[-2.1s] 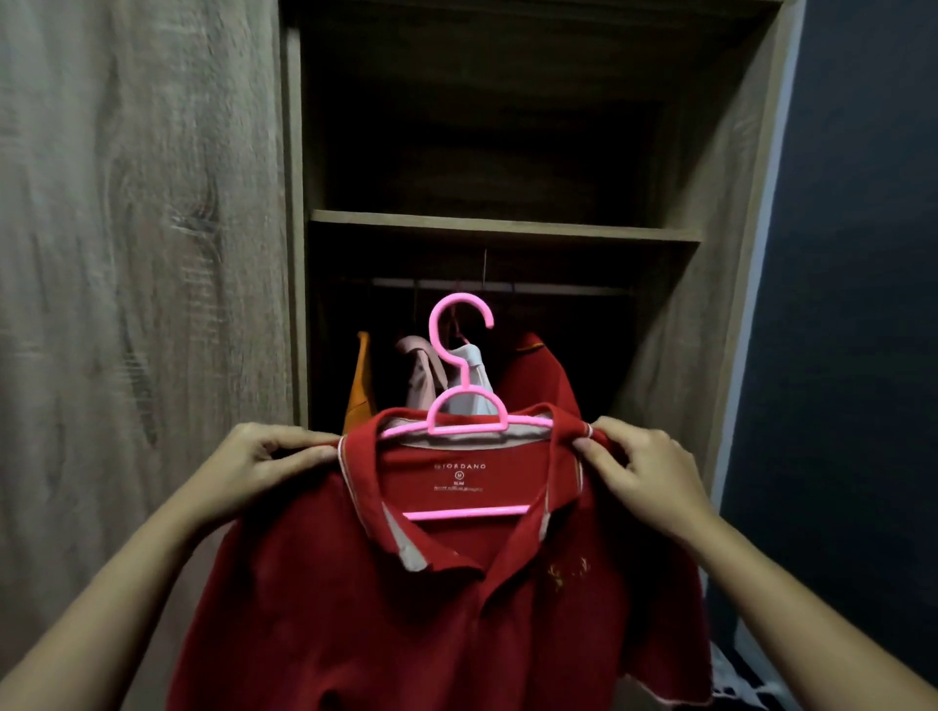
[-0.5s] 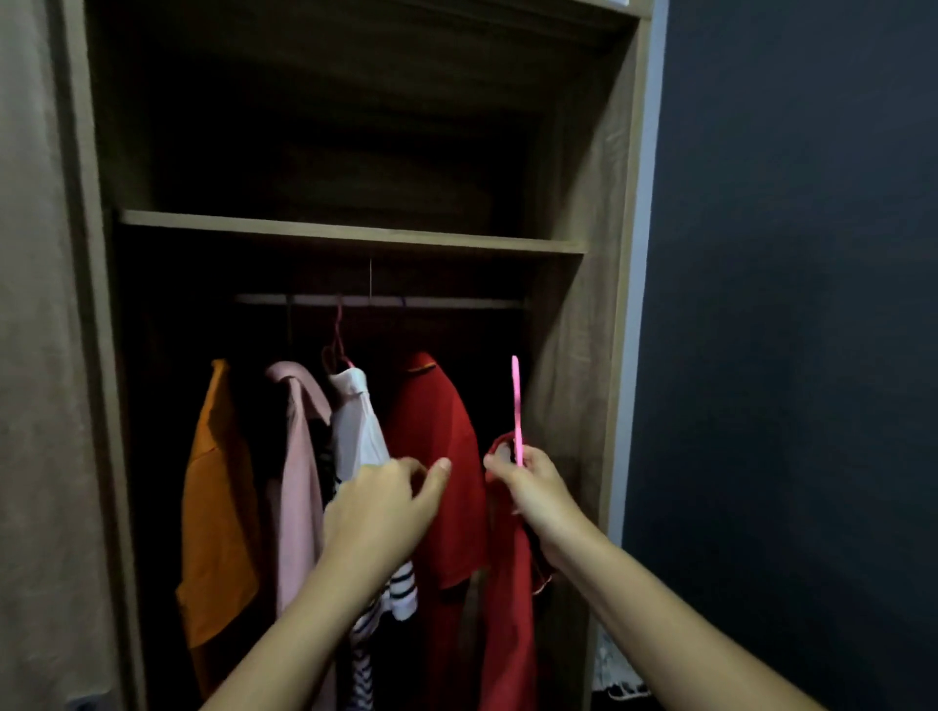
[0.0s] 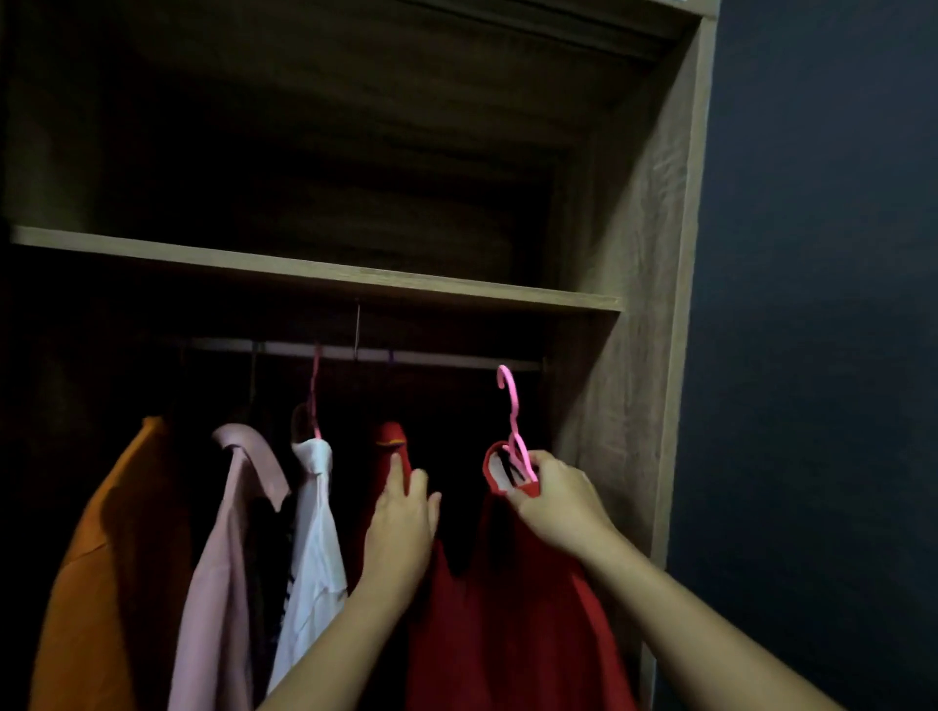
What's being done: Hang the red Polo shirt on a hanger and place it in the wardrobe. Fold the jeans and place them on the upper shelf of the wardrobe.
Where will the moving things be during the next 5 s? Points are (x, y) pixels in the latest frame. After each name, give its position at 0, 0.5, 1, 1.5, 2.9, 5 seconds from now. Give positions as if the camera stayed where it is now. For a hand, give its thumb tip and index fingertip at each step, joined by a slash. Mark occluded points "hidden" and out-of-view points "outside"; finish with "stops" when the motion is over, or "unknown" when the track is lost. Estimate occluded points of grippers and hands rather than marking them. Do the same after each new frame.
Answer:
red polo shirt: (528, 616) (493, 568) (537, 631) (537, 631) hidden hidden
pink plastic hanger: (516, 437) (476, 383) (481, 362) hidden hidden hidden
left hand: (443, 517)/(428, 491) (443, 551)/(432, 473) (415, 490)/(382, 445) outside unknown
right hand: (508, 472)/(516, 462) (497, 420)/(489, 418) (453, 399)/(456, 378) outside unknown

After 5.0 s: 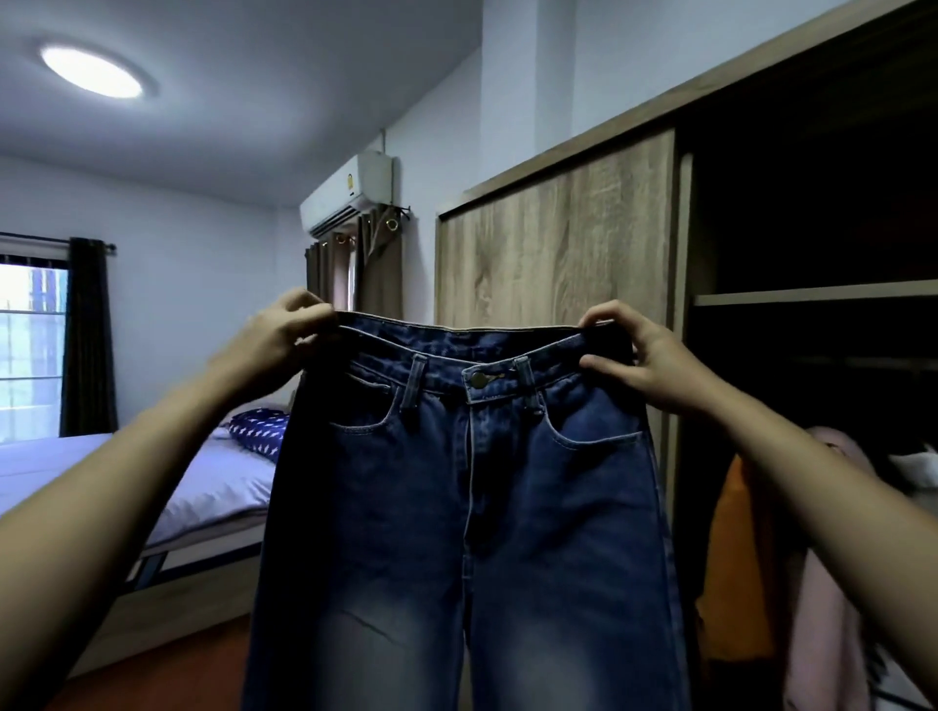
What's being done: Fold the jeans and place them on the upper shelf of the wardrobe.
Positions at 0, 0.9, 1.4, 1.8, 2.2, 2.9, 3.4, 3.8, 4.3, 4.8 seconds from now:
blue jeans: (469, 513) (439, 526) (437, 525) (436, 513) (450, 479) (471, 573) (388, 596) (360, 630) (421, 609) outside
left hand: (332, 339)/(332, 335) (313, 320)/(303, 334) (350, 322)/(351, 337) (456, 293)/(461, 304) (399, 248)/(420, 255) (410, 232)/(378, 243) (356, 227)/(342, 250) (289, 264)/(287, 258) (282, 368)/(358, 420) (398, 497)/(398, 513)
right hand: (578, 363)/(579, 331) (575, 365)/(603, 376) (513, 375)/(509, 374) (496, 252)/(440, 299) (501, 246)/(505, 231) (521, 327)/(527, 301) (486, 590)/(498, 488) (468, 571)/(460, 555) (498, 443)/(485, 440) (565, 496)/(555, 502)

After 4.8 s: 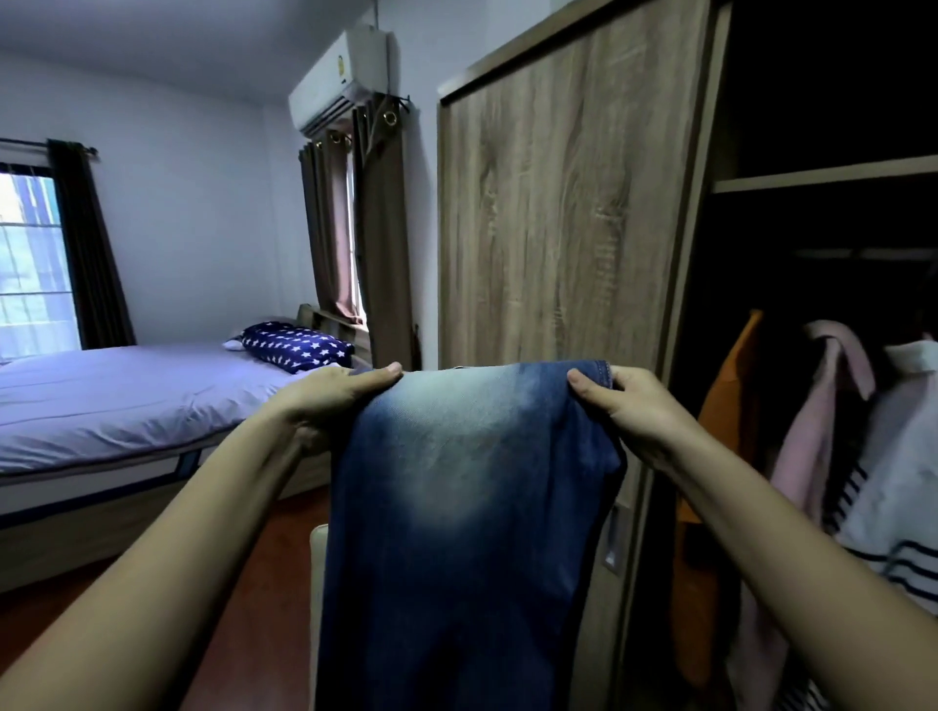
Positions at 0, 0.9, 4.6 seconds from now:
blue jeans: (462, 528) (554, 515) (470, 601)
left hand: (410, 374)/(411, 390) (465, 349)/(449, 299) (421, 461)/(424, 452)
right hand: (568, 374)/(558, 379) (633, 339)/(650, 291) (596, 526)/(604, 493)

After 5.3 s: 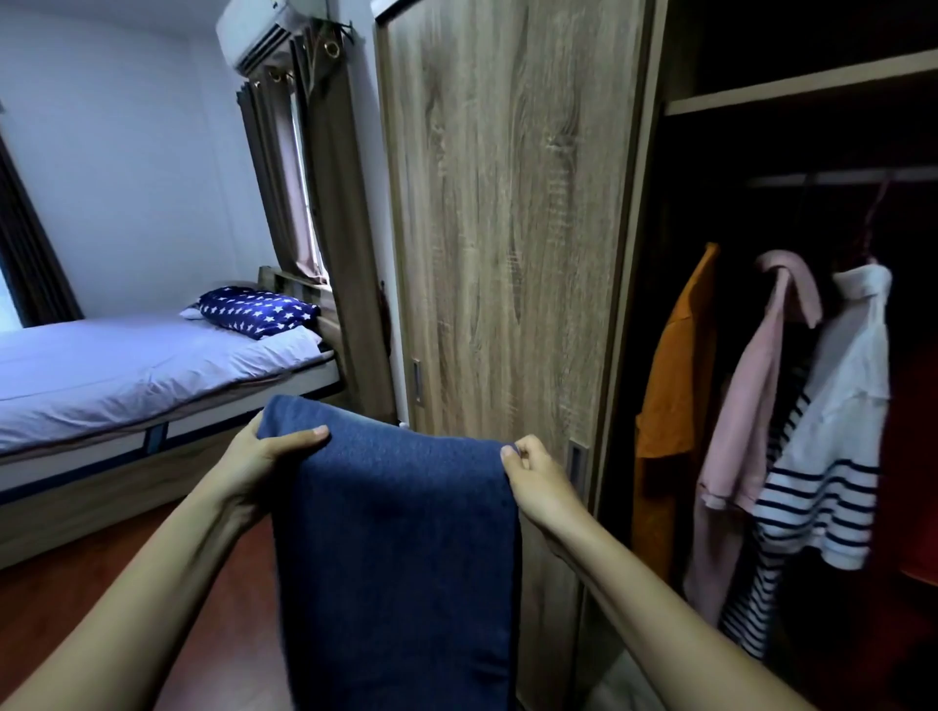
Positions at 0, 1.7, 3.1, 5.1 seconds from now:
blue jeans: (399, 557) (396, 521) (386, 462) hidden
left hand: (332, 441)/(320, 412) (275, 465)/(282, 342) (275, 298)/(272, 278) unknown
right hand: (505, 444)/(502, 461) (487, 357)/(445, 379) (533, 245)/(545, 306) unknown

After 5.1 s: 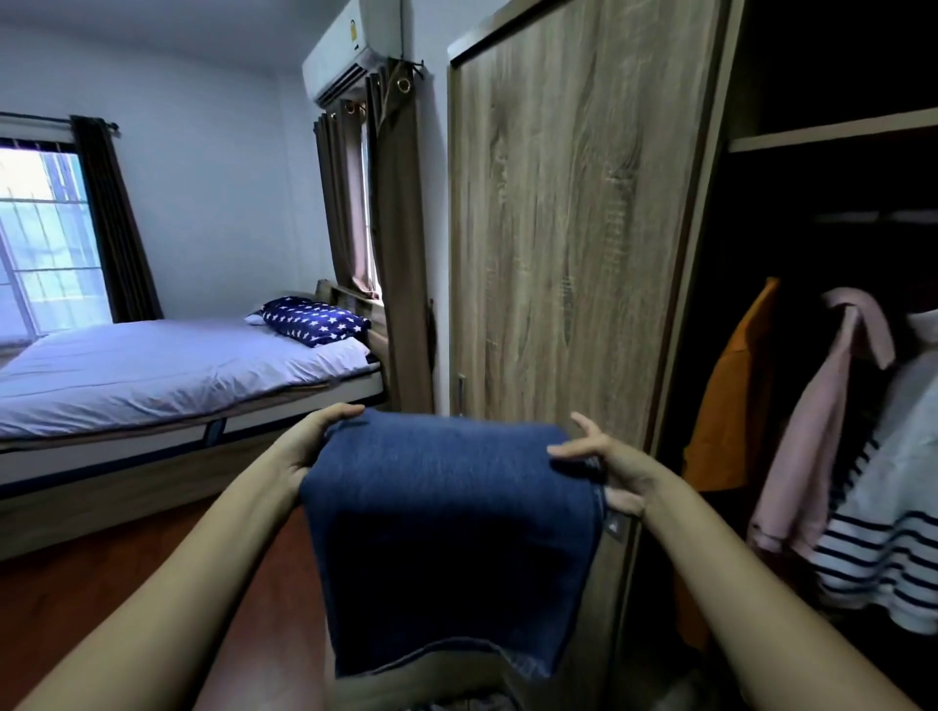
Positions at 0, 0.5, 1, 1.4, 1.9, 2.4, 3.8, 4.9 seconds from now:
blue jeans: hidden hidden (472, 358) (488, 458) (457, 442) (505, 438) outside outside

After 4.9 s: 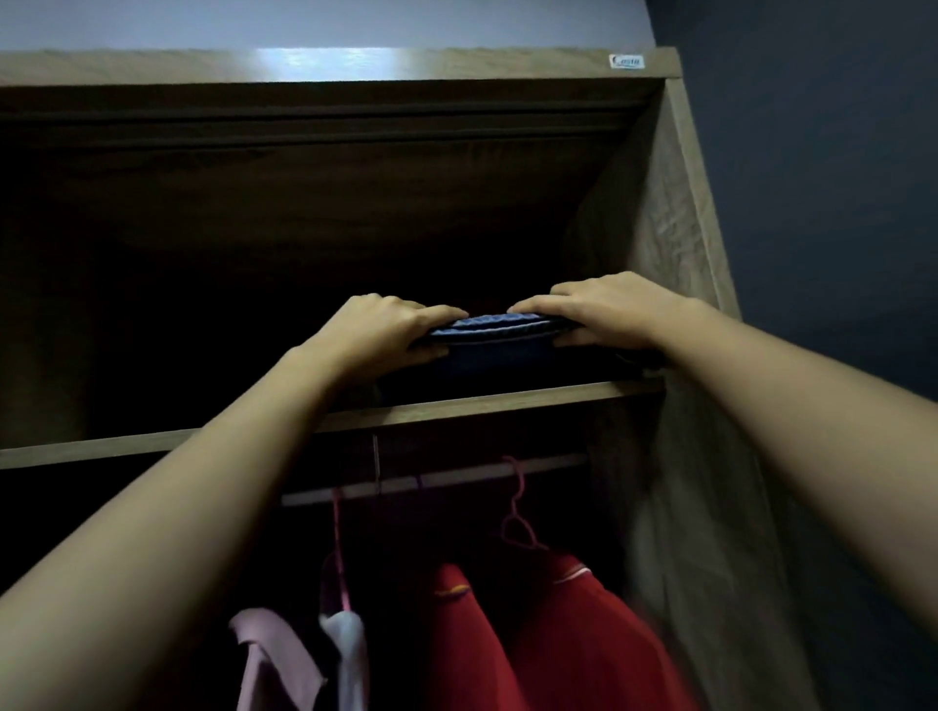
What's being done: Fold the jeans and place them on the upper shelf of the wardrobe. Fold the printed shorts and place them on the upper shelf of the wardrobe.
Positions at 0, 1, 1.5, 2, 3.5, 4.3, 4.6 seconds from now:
blue jeans: (498, 344) (526, 363) hidden hidden hidden hidden hidden
left hand: (448, 346)/(469, 303) (315, 547)/(301, 444) unknown
right hand: (548, 339)/(503, 299) (420, 566)/(452, 445) unknown

